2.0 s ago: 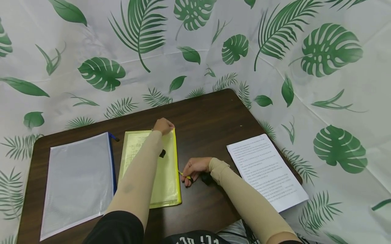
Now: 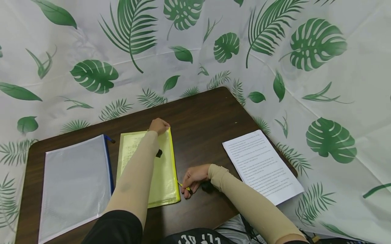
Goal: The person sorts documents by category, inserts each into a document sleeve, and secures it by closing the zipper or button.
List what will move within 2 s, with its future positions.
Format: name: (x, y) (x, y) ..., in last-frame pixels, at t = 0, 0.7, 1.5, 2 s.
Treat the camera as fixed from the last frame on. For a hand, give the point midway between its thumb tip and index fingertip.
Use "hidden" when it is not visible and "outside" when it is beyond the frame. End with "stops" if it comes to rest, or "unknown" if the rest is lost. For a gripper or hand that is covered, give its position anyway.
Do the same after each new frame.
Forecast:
right hand: (184, 190) (186, 192) (187, 198) (185, 196)

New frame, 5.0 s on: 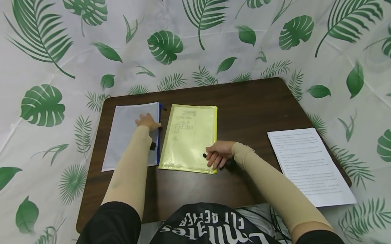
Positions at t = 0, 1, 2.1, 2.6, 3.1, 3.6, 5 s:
right hand: (208, 155) (209, 154) (211, 154) (232, 142) (293, 137) (326, 151) unknown

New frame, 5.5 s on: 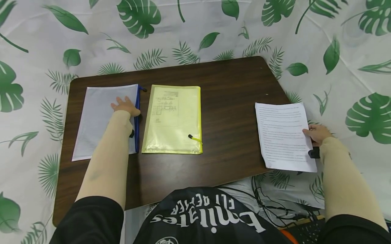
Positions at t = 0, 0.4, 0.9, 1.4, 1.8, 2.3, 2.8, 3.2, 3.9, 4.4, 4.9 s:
white printed documents: (285, 137) (285, 137) (283, 136) (282, 131) (281, 128) (275, 123) (270, 120) (267, 116) (264, 113) (259, 114) (256, 113)
right hand: (306, 130) (304, 133) (301, 133) (300, 132) (299, 128) (293, 124) (289, 121) (286, 119) (283, 116) (278, 116) (275, 115)

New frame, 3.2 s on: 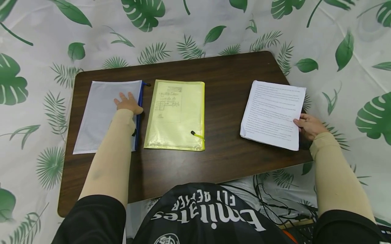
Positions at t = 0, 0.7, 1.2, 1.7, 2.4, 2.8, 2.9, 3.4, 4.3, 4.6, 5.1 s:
white printed documents: (273, 115) (269, 112) (264, 112) (261, 112) (256, 111) (254, 109) (253, 109) (249, 108) (242, 108) (239, 107) (236, 107)
right hand: (293, 118) (289, 115) (285, 114) (282, 113) (276, 111) (274, 110) (273, 110) (269, 108) (262, 107) (259, 106) (255, 106)

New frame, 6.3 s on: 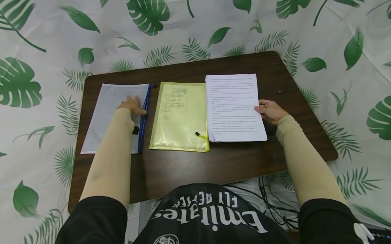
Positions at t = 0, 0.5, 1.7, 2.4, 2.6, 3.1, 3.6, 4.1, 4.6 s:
white printed documents: (234, 108) (230, 109) (215, 110) (203, 112) (199, 113) (192, 114) (182, 114) (175, 114) (172, 113)
right hand: (254, 106) (250, 106) (236, 106) (222, 106) (219, 106) (213, 106) (202, 106) (195, 105) (191, 104)

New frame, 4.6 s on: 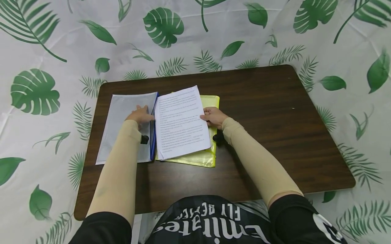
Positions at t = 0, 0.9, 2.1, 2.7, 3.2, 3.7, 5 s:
white printed documents: (181, 123) (174, 121) (176, 122) (174, 118) (171, 118) (167, 119) (165, 121)
right hand: (200, 115) (195, 111) (191, 115) (191, 116) (186, 117) (182, 121) (185, 113)

